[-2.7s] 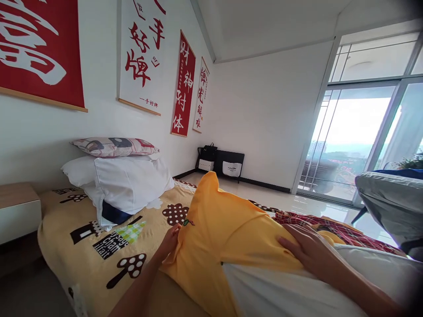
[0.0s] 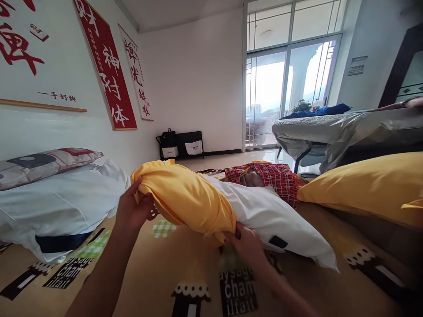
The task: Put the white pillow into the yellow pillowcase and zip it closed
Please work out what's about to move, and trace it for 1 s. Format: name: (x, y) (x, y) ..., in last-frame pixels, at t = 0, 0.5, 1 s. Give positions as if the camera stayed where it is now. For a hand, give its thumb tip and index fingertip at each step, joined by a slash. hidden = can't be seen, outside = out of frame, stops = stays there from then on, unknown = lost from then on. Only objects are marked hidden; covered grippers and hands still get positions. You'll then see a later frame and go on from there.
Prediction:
yellow pillowcase with rabbit print: (185, 195) (197, 220) (186, 216)
white pillow with navy patch: (261, 216) (264, 191) (252, 186)
right hand: (226, 229)/(233, 236) (236, 200)/(235, 188) (253, 210)/(241, 206)

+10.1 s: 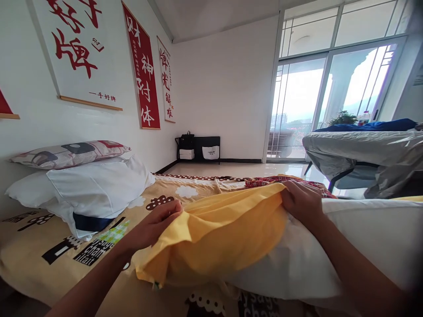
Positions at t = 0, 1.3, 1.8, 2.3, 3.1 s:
yellow pillowcase with rabbit print: (218, 233) (214, 259) (221, 254) (217, 218) (217, 225)
white pillow with navy patch: (307, 255) (331, 273) (331, 270) (310, 257) (309, 252)
right hand: (282, 187)/(282, 196) (272, 223)/(284, 236) (263, 226)/(264, 233) (295, 194)/(308, 213) (278, 172)/(282, 182)

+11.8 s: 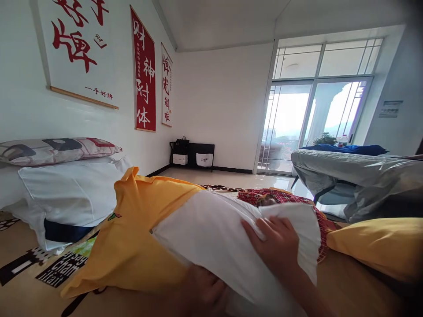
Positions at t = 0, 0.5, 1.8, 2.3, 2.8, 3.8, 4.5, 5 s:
yellow pillowcase with rabbit print: (135, 229) (131, 220) (137, 229) (187, 233) (218, 235) (209, 228) (215, 220) (220, 223)
white pillow with navy patch: (228, 242) (244, 268) (272, 279) (258, 284) (206, 302) (215, 307) outside outside
left hand: (223, 280)/(221, 288) (186, 199)/(192, 196) (222, 213)/(226, 220) unknown
right hand: (246, 219)/(259, 234) (263, 259)/(284, 282) (303, 279)/(304, 260) (260, 284)/(251, 263) outside (256, 254)/(248, 239) (295, 241)/(283, 230) (304, 221)/(294, 207)

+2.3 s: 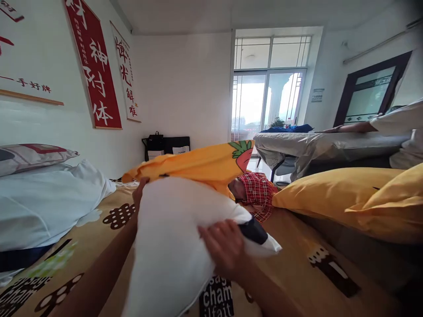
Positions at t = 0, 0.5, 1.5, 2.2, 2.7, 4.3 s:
yellow pillowcase with rabbit print: (148, 220) (182, 216) (172, 212) (178, 204) (176, 205) (175, 237)
white pillow with navy patch: (182, 238) (167, 270) (165, 268) (163, 277) stops
right hand: (202, 241)/(195, 228) outside (215, 223)/(211, 213) (243, 206)/(236, 199) (241, 188)/(235, 179) (254, 232)/(245, 229)

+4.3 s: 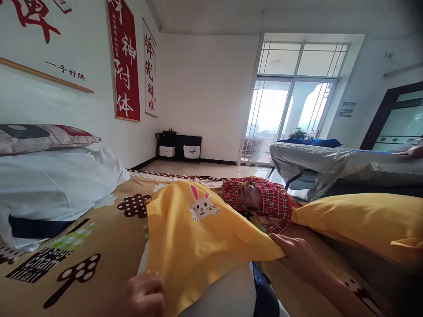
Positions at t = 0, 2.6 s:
white pillow with navy patch: (225, 292) (197, 312)
right hand: (280, 248)/(268, 243) (252, 303)/(244, 280)

